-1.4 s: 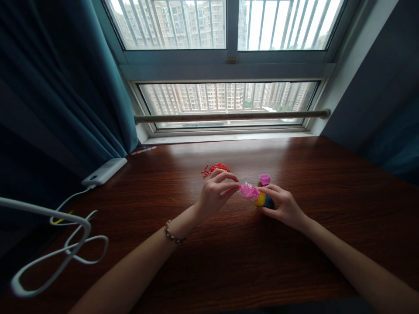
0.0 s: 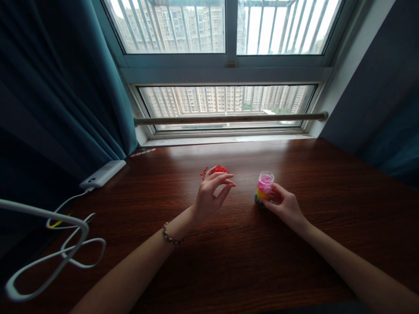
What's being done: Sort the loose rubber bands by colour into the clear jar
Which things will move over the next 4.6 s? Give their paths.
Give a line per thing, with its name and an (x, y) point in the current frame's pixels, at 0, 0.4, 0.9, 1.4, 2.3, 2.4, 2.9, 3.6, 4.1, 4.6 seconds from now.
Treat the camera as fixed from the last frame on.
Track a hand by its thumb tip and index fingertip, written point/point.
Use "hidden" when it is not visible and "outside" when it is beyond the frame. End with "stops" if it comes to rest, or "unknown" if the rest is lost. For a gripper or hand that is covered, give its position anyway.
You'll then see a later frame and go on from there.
clear jar with layered coloured bands: (264, 188) (272, 183) (275, 181) (278, 181) stops
pile of red rubber bands: (215, 171) (215, 171) (215, 171) (215, 171) (202, 180) (209, 177) (212, 202) (216, 207) (212, 210) (220, 210)
left hand: (231, 187)/(235, 178) (226, 188)/(230, 187) (209, 180)/(206, 170) (211, 180)/(206, 170) (198, 173)/(198, 168) (202, 175)/(203, 171) (202, 174)/(208, 176) (214, 187)/(219, 183) (209, 196)/(212, 188) (216, 215)/(221, 206)
right hand: (262, 202)/(261, 187) (267, 192)/(272, 183) (268, 191)/(275, 181) unknown

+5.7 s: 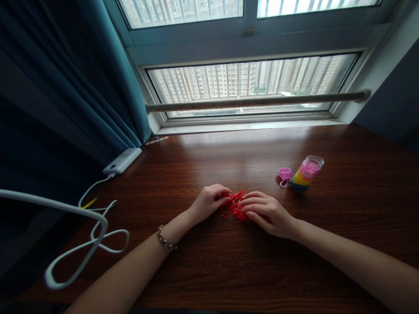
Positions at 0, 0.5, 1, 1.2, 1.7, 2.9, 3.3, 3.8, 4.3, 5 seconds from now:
clear jar with layered coloured bands: (306, 174) (306, 174) (306, 174) (306, 174) (306, 174) (265, 189) (265, 196) stops
pile of red rubber bands: (236, 206) (235, 205) (239, 206) (238, 206) (239, 209) (243, 212) stops
left hand: (230, 199)/(232, 195) (227, 194)/(230, 191) (229, 197)/(234, 192) (229, 198)/(233, 190) (235, 216)/(235, 203) (232, 180)/(233, 180) (248, 190)/(245, 185) (246, 193)/(246, 187) (245, 190)/(244, 187) (240, 183)/(240, 177)
right hand: (249, 215)/(241, 217) (250, 211)/(243, 215) (252, 198)/(243, 198) (255, 200)/(244, 197) (263, 207)/(252, 203) (267, 199)/(261, 181) (268, 205)/(259, 186) stops

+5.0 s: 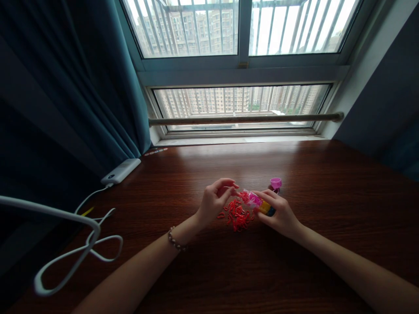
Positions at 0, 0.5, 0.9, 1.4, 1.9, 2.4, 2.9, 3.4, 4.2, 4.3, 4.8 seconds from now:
left hand: (235, 189)/(235, 184) (233, 194)/(238, 183) (240, 199)/(245, 181) (237, 196)/(245, 182) (228, 191)/(223, 188) (236, 210)/(234, 208) (239, 239)/(247, 205) (241, 214)/(242, 217) (235, 189)/(234, 187) (240, 194)/(239, 192) (242, 197)/(243, 198)

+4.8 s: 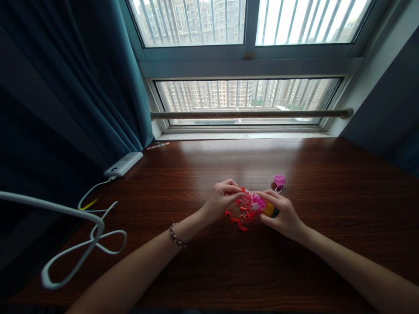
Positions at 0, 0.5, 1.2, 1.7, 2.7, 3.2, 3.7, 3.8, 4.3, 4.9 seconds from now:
clear jar with layered coloured bands: (260, 204) (261, 203) (261, 203) (261, 203) (252, 200) (224, 185) (218, 190) (219, 190) (222, 195) (224, 199)
pile of red rubber bands: (242, 210) (242, 211) (242, 210) (242, 211) (242, 222) (249, 202) (246, 200) (248, 203) stops
left hand: (245, 194)/(246, 195) (242, 195)/(242, 184) (243, 192)/(243, 190) (242, 193)/(243, 185) (251, 202)/(252, 191) (229, 193)/(225, 180) (222, 197)/(221, 183) (223, 198)/(222, 184) (223, 201)/(225, 187) (225, 205)/(228, 191)
right hand: (261, 213)/(253, 196) (261, 210)/(255, 195) (261, 210)/(254, 194) (261, 210)/(254, 194) (258, 215)/(257, 195) (235, 229)/(223, 225) (244, 204)/(243, 199) (246, 202)/(243, 195) (250, 208)/(245, 205) (247, 198)/(244, 199)

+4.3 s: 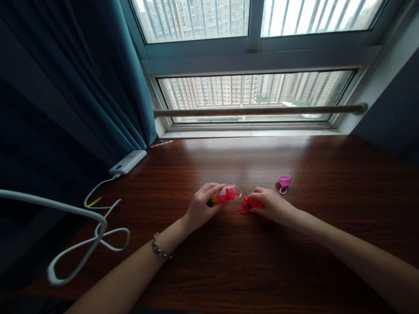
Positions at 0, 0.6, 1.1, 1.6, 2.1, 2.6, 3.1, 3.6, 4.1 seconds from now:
clear jar with layered coloured bands: (224, 195) (226, 200) (229, 203) (229, 200) (229, 200) (232, 206) (229, 199) (212, 186) (216, 187)
pile of red rubber bands: (250, 205) (253, 206) (250, 206) (245, 204) (242, 203) (242, 206) (241, 209) (241, 202) (260, 211)
left hand: (225, 202)/(226, 187) (227, 205)/(230, 191) (231, 211)/(234, 195) (229, 207)/(232, 192) (230, 208)/(233, 191) (234, 214)/(236, 199) (230, 208)/(231, 191) (214, 190)/(213, 178) (217, 194)/(216, 181)
right hand: (253, 210)/(248, 205) (249, 200)/(247, 200) (248, 201)/(250, 203) (250, 200)/(243, 199) (252, 202)/(244, 199) (243, 216)/(239, 187) (246, 205)/(248, 176) (243, 212)/(235, 205) (258, 212)/(256, 215)

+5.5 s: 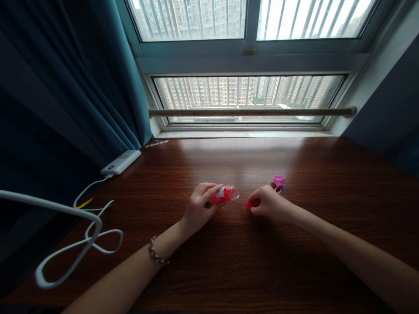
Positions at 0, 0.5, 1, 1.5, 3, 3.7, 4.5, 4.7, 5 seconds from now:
clear jar with layered coloured bands: (223, 195) (229, 202) (226, 199) (227, 201) (227, 200) (213, 188) (213, 189) (214, 190) (217, 194)
pile of red rubber bands: (253, 204) (247, 199) (237, 195) (235, 198) (233, 197) (215, 183) (217, 185) (219, 186) (223, 191)
left hand: (222, 202)/(223, 187) (230, 209)/(232, 193) (229, 208)/(230, 190) (229, 210)/(231, 193) (227, 207)/(227, 191) (218, 195)/(211, 185) (218, 195)/(212, 184) (220, 196)/(214, 185) (223, 201)/(219, 187)
right hand: (253, 208)/(255, 213) (247, 201)/(245, 200) (245, 199)/(239, 200) (237, 212)/(234, 206) (247, 193)/(249, 192) (244, 207)/(242, 210) (233, 201)/(231, 202) (234, 187)/(232, 186) (228, 187)/(230, 186)

